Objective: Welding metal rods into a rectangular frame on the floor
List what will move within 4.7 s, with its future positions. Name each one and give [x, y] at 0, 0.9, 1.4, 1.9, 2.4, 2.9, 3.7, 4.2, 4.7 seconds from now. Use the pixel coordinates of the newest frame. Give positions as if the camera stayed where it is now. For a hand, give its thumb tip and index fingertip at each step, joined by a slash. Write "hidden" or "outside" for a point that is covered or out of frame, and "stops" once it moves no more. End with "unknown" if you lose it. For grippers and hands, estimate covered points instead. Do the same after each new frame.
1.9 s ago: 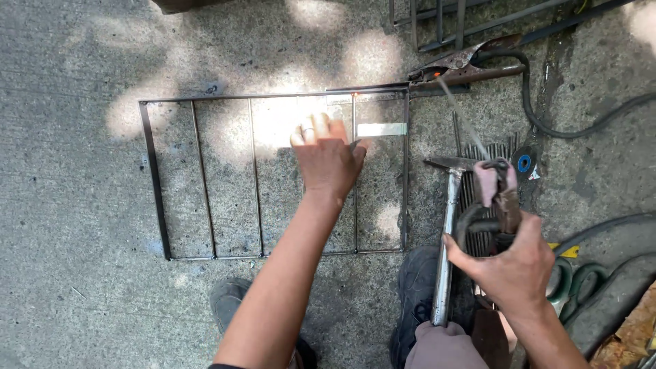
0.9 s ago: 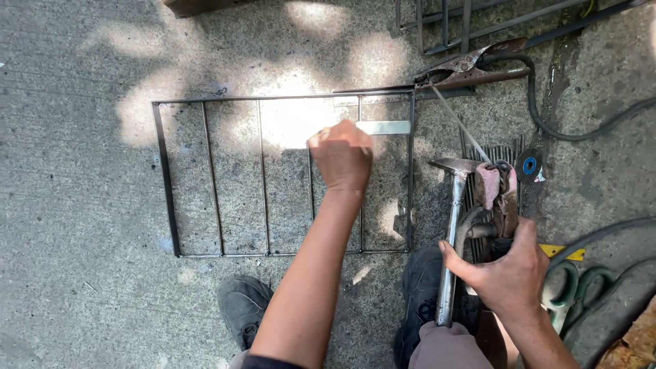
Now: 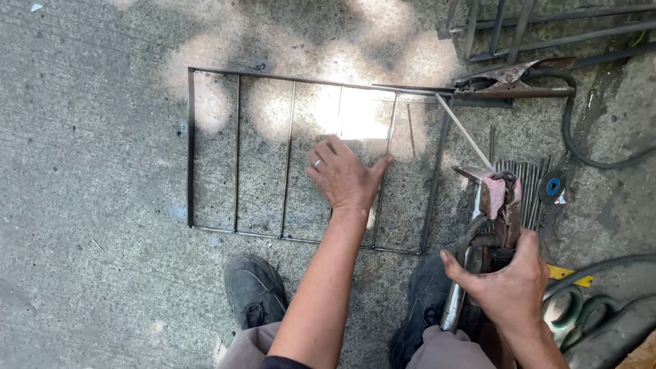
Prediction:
welding electrode holder with rod: [504, 210] [444, 194] [449, 189] [447, 189] [448, 186] [449, 186] [432, 185] [410, 175] [406, 172]
left hand: [391, 157]/[336, 144] [387, 153]/[336, 145] [334, 107]/[326, 82] [332, 108]/[328, 82] [329, 132]/[324, 128] [337, 134]/[335, 141] [383, 161]/[330, 139] [383, 164]/[328, 138] [381, 159]/[334, 141]
right hand: [450, 257]/[505, 241] [408, 239]/[453, 207] [409, 238]/[457, 206] [410, 237]/[454, 207] [409, 235]/[457, 205] [409, 234]/[454, 206] [403, 241]/[445, 207] [389, 222]/[429, 190] [390, 237]/[427, 190]

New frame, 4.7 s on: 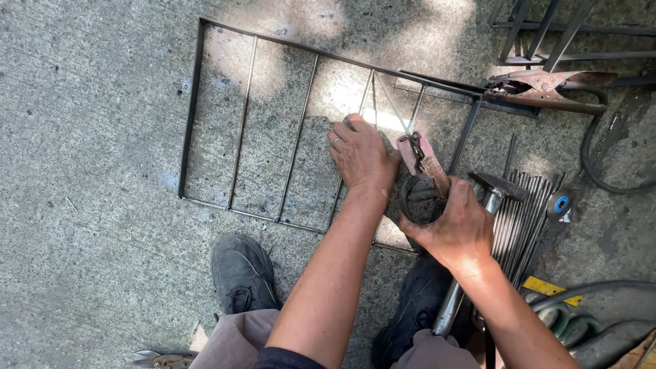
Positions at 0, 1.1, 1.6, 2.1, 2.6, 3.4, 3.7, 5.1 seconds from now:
welding electrode holder with rod: [428, 166] [424, 164] [434, 166] [605, 139] [547, 132] [449, 137] [445, 138] [431, 141]
small flat metal spacer strip: [383, 121] [386, 120] [389, 119] [400, 127] [411, 117] [341, 116] stops
left hand: [400, 147]/[354, 118] [398, 150]/[354, 120] [402, 153]/[353, 115] [398, 155]/[367, 121] [374, 101]/[381, 117] [355, 132]/[310, 126] [360, 146]/[316, 129] [359, 148]/[311, 116]
right hand: [400, 231]/[445, 189] [397, 210]/[445, 175] [406, 216]/[456, 184] [531, 222]/[613, 175] [473, 198]/[526, 174] [406, 202]/[453, 166] [404, 203]/[450, 167] [397, 209]/[447, 166]

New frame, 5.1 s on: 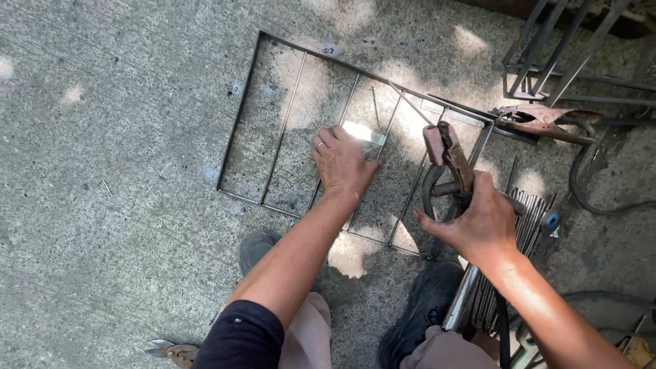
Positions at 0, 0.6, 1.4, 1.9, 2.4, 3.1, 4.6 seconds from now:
welding electrode holder with rod: [453, 159] [430, 159] [443, 156] [441, 157] [416, 155] [409, 146] [403, 144]
left hand: [378, 164]/[339, 130] [380, 165]/[339, 120] [377, 164]/[360, 132] stops
right hand: [419, 216]/[464, 182] [408, 209]/[449, 176] [413, 210]/[458, 176] [412, 210]/[458, 175] [399, 200]/[439, 164] [394, 192]/[433, 159] [393, 194]/[428, 158]

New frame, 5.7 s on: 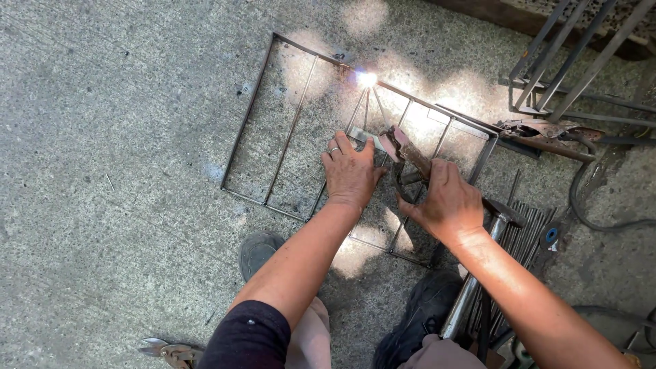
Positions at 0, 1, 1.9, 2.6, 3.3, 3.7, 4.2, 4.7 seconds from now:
welding electrode holder with rod: [409, 153] [447, 154] [456, 157] [452, 153] [438, 153] [434, 150] [423, 151] [438, 150]
small flat metal spacer strip: [367, 138] [371, 139] [370, 138] [328, 114] [331, 119] stops
left hand: [382, 169]/[367, 139] [383, 170]/[367, 139] [384, 156]/[364, 140] [308, 111]/[303, 119] [305, 115]/[303, 124] [348, 152]/[291, 115] [348, 151]/[302, 118] [372, 112]/[314, 80]
right hand: [396, 202]/[434, 167] [414, 198]/[461, 170] [420, 202]/[473, 172] [419, 200]/[464, 174] [412, 201]/[454, 169] [407, 197]/[450, 163] [397, 199]/[438, 164] [406, 201]/[452, 167]

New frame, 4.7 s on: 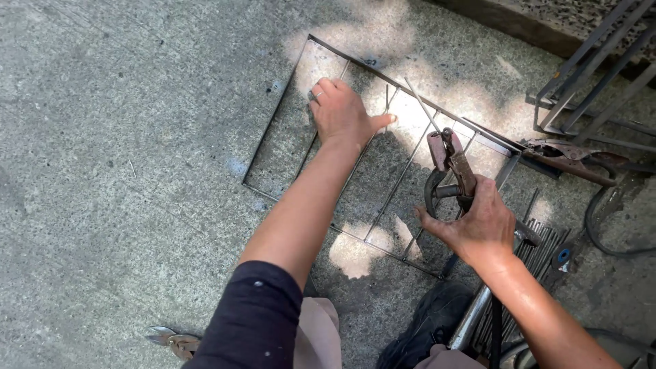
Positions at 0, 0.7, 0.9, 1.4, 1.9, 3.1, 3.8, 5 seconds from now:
welding electrode holder with rod: [457, 164] [460, 161] [460, 162] [445, 162] [447, 164] [425, 163] [395, 146] [387, 145]
left hand: [392, 122]/[338, 85] [374, 118]/[336, 86] [334, 102]/[329, 120] [373, 163]/[337, 106] [369, 155]/[349, 124] [368, 156]/[344, 127] stops
right hand: [422, 212]/[470, 182] [428, 206]/[473, 180] [430, 210]/[471, 185] [418, 211]/[460, 182] [419, 214]/[462, 182] [403, 210]/[443, 173] [382, 197]/[420, 158] [381, 190]/[414, 159]

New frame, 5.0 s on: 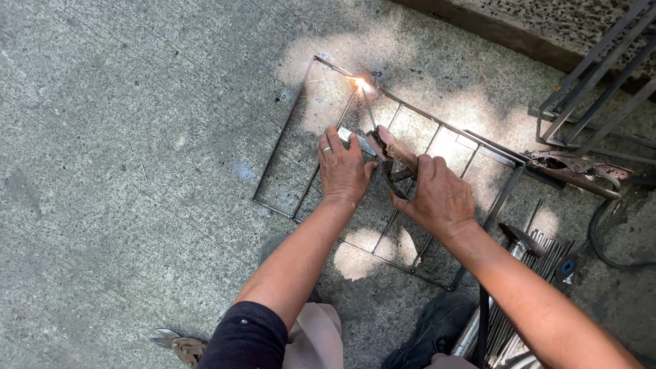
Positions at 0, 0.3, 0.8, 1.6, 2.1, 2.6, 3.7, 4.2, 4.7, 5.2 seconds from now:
welding electrode holder with rod: [396, 152] [396, 150] [397, 153] [396, 151] [458, 173] [554, 230] outside [582, 302] stops
small flat metal spacer strip: [356, 140] [357, 139] [356, 137] [356, 134] [352, 138] [357, 131] [359, 277] [354, 291] stops
rectangular metal frame with cross rods: [386, 181] [386, 181] [386, 181] [386, 181] [386, 181] [386, 181] [386, 181] [386, 181] [378, 177] [384, 168]
chipping hammer with metal handle: [493, 297] [493, 297] [493, 297] [493, 297] [493, 297] [493, 297] [493, 297] [493, 297] [490, 296] [507, 301]
left hand: [374, 164]/[351, 136] [376, 164]/[352, 134] [376, 164]/[353, 134] [377, 167]/[360, 138] [371, 164]/[350, 136] [373, 152]/[353, 136] [352, 290]/[358, 268] [352, 231]/[358, 220] [276, 124]/[271, 127] [263, 81]/[259, 98]
right hand: [390, 195]/[423, 165] [390, 195]/[425, 166] [392, 198]/[426, 165] [394, 200]/[420, 166] [423, 208]/[461, 194] [484, 268]/[532, 246] [655, 353]/outside [547, 301]/[577, 321] [481, 289]/[491, 302] [493, 293]/[504, 299]

